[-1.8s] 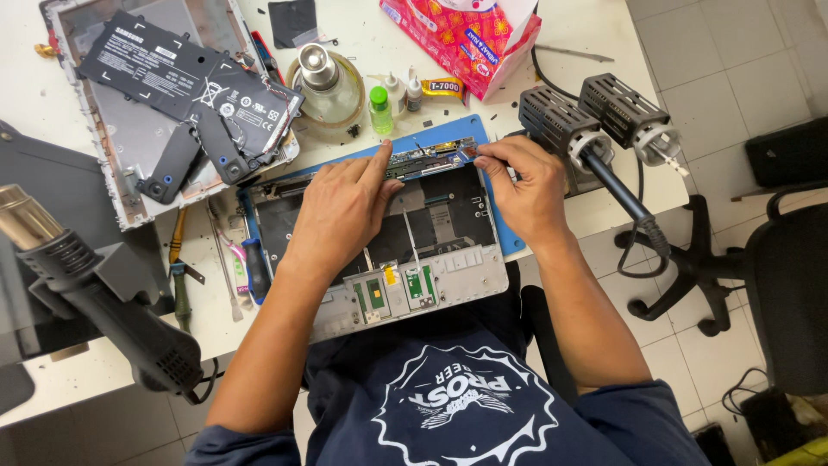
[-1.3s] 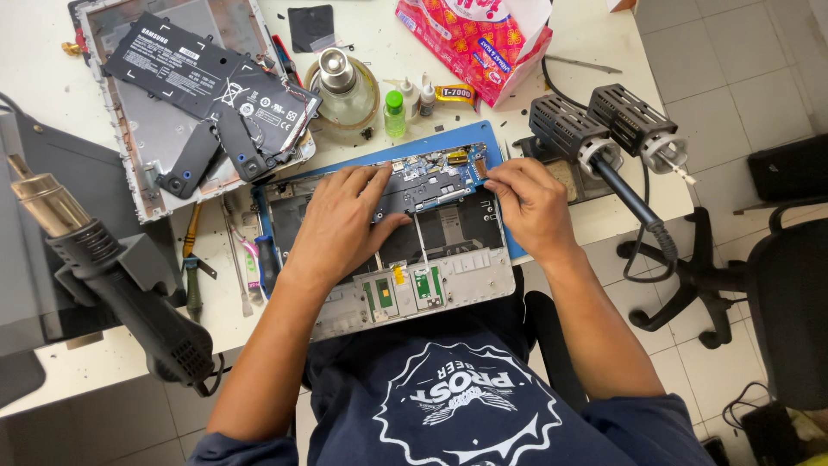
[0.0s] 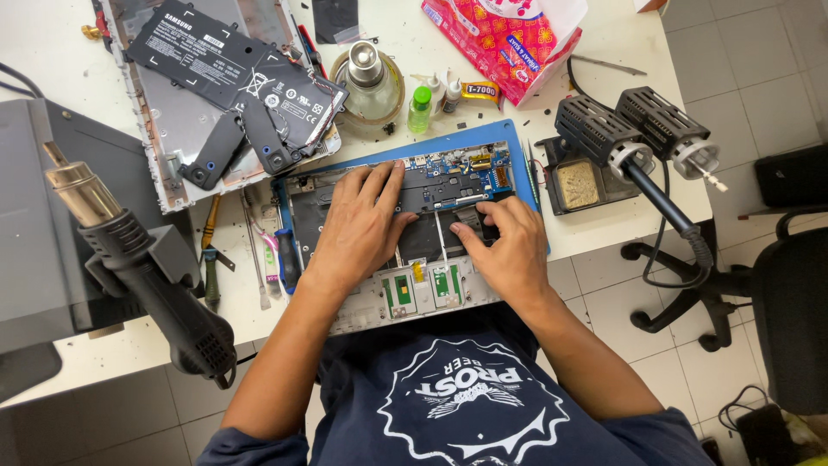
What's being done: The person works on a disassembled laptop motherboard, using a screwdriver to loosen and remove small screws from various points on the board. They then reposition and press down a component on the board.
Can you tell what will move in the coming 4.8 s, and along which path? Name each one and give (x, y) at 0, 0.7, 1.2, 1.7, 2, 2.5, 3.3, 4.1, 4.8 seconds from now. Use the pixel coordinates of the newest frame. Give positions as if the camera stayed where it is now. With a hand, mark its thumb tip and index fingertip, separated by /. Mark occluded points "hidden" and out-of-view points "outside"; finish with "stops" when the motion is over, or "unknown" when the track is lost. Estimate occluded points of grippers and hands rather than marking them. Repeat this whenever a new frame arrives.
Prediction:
blue and black screwdriver: (287, 252) (287, 252) (287, 252) (287, 252) (287, 252) (287, 252) (287, 252) (285, 252) (336, 261)
left hand: (414, 213)/(403, 166) (413, 216)/(404, 179) (409, 213)/(396, 172) (410, 214)/(396, 173) (407, 213)/(393, 171) (386, 210)/(377, 183) (349, 243)/(347, 219) (216, 333)/(207, 270) (266, 216)/(266, 202)
right hand: (454, 228)/(477, 210) (474, 232)/(492, 220) (444, 242)/(466, 186) (405, 245)/(418, 182) (396, 241)/(408, 179) (390, 250)/(401, 185) (375, 230)/(365, 201) (297, 295)/(298, 274) (367, 285)/(355, 292)

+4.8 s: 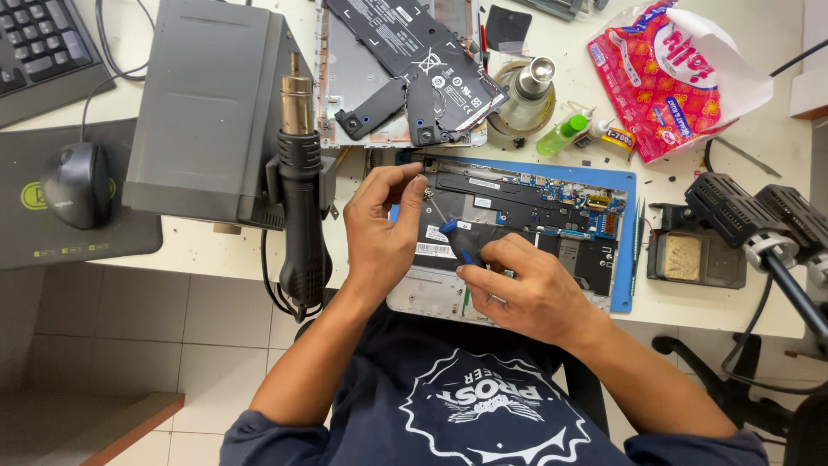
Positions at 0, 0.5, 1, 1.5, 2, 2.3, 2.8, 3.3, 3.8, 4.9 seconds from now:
blue and black screwdriver: (458, 241) (495, 227) (525, 227) (576, 218) (591, 214) (589, 206) (584, 210) (598, 207) (592, 210) (592, 213)
left hand: (418, 178)/(420, 166) (401, 179)/(403, 181) (425, 180)/(434, 170) (498, 185)/(503, 179) (512, 191)/(517, 193) (525, 190)/(531, 179) (520, 181)/(525, 184) (497, 166)/(508, 188) (505, 173)/(515, 194) (506, 183)/(513, 201)
right hand: (477, 274)/(466, 276) (503, 261)/(497, 250) (561, 246)/(546, 228) (614, 239)/(603, 217) (627, 226)/(613, 206) (627, 214)/(609, 201) (618, 216)/(605, 203) (631, 217)/(620, 204) stops

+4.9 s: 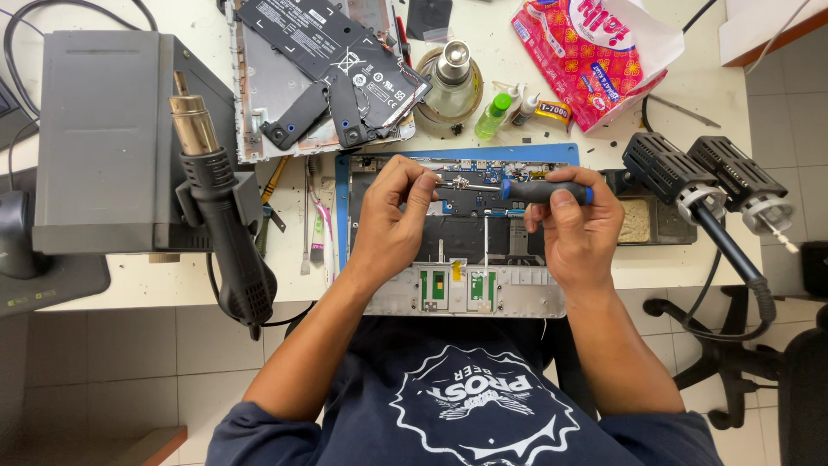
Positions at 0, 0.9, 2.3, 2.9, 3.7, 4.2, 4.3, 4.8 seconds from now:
blue and black screwdriver: (525, 190) (516, 185) (512, 196) (513, 202) (526, 204) (528, 206) (528, 207) (535, 204)
left hand: (427, 173)/(440, 189) (418, 179)/(439, 181) (436, 180)/(447, 167) (435, 174)/(438, 181) (428, 168)/(442, 192) (429, 170)/(442, 195) (432, 171)/(442, 194) (436, 173)/(448, 193)
right hand: (557, 193)/(549, 182) (535, 195)/(537, 175) (524, 207)/(541, 194) (525, 212)/(540, 203) (537, 218)/(554, 207) (540, 217)/(558, 208) (540, 218)/(559, 208) (548, 213)/(567, 202)

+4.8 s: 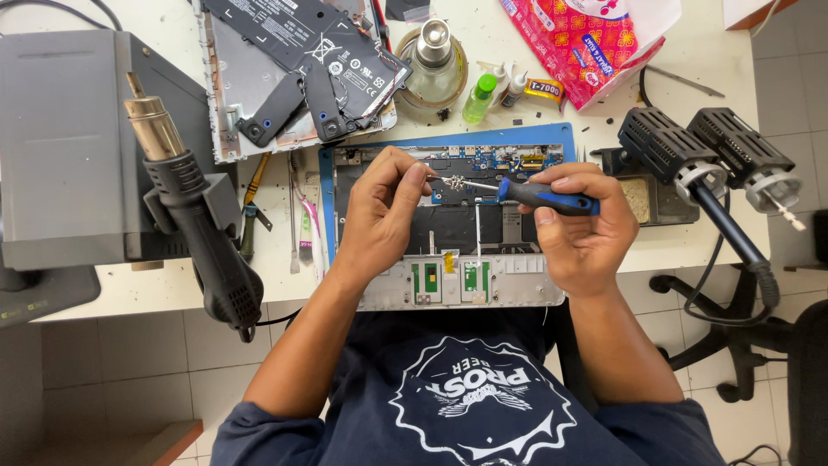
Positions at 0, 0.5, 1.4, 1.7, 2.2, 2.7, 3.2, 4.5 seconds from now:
blue and black screwdriver: (525, 194) (513, 181) (473, 192) (446, 177) (447, 174) (442, 183) (449, 176) (445, 186)
left hand: (419, 167)/(434, 187) (424, 195)/(430, 183) (426, 200)/(432, 185) (430, 202)/(434, 177) (451, 190)/(438, 191) (445, 189)/(445, 188) (446, 193)/(439, 192) (449, 203)/(434, 194)
right hand: (539, 204)/(559, 191) (527, 182)/(541, 168) (468, 192)/(468, 182) (434, 185)/(428, 151) (431, 192)/(430, 149) (439, 182)/(410, 161) (431, 187)/(428, 152) (437, 198)/(418, 173)

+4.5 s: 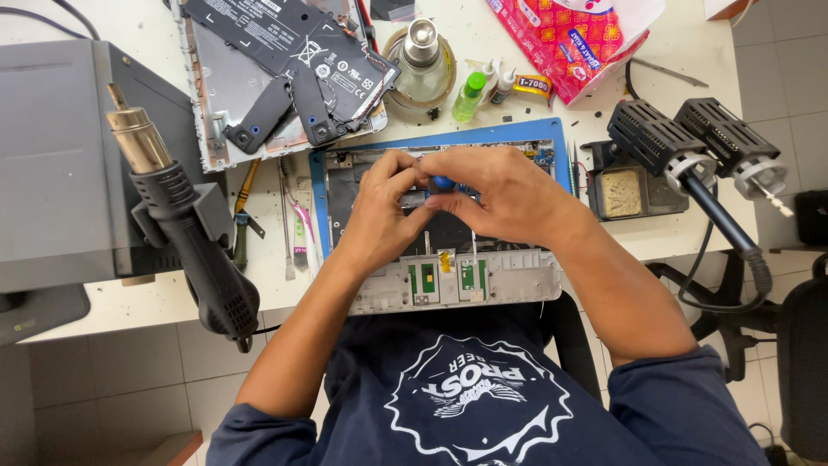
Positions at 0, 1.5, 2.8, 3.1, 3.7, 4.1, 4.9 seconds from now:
blue and black screwdriver: (437, 185) (564, 190) (565, 166) (566, 167) (560, 163) (564, 166) (567, 173)
left hand: (442, 202)/(426, 193) (454, 205)/(440, 153) (484, 184)/(498, 177) (491, 194)/(499, 184) (487, 193)/(493, 189) (487, 187)/(491, 184) (483, 177)/(486, 177)
right hand: (430, 198)/(411, 174) (591, 175)/(604, 146) (597, 154)/(617, 118) (600, 153)/(618, 117) (594, 157)/(606, 118) (596, 164)/(617, 124) (599, 178)/(639, 141)

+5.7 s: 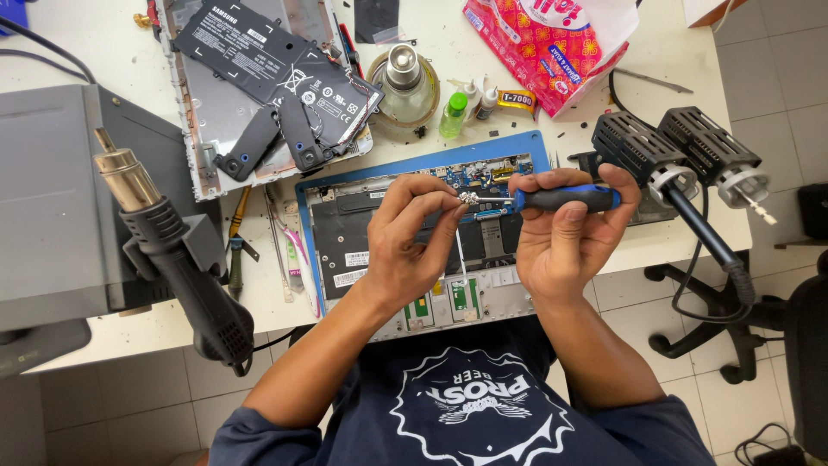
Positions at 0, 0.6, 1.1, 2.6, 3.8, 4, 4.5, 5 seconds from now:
blue and black screwdriver: (545, 199) (560, 192) (554, 196) (563, 196) (565, 195) (563, 194) (531, 195) (537, 196)
left hand: (459, 204)/(460, 202) (455, 216)/(453, 224) (451, 216)/(449, 203) (469, 222)/(456, 185) (477, 223)/(494, 214) (478, 225)/(494, 216) (517, 211)/(516, 186) (512, 209)/(519, 137)
right hand: (578, 204)/(611, 170) (598, 194)/(625, 160) (594, 195)/(618, 158) (597, 190)/(628, 153) (557, 188)/(599, 159) (543, 192)/(588, 159) (510, 205)/(532, 169) (539, 204)/(530, 168)

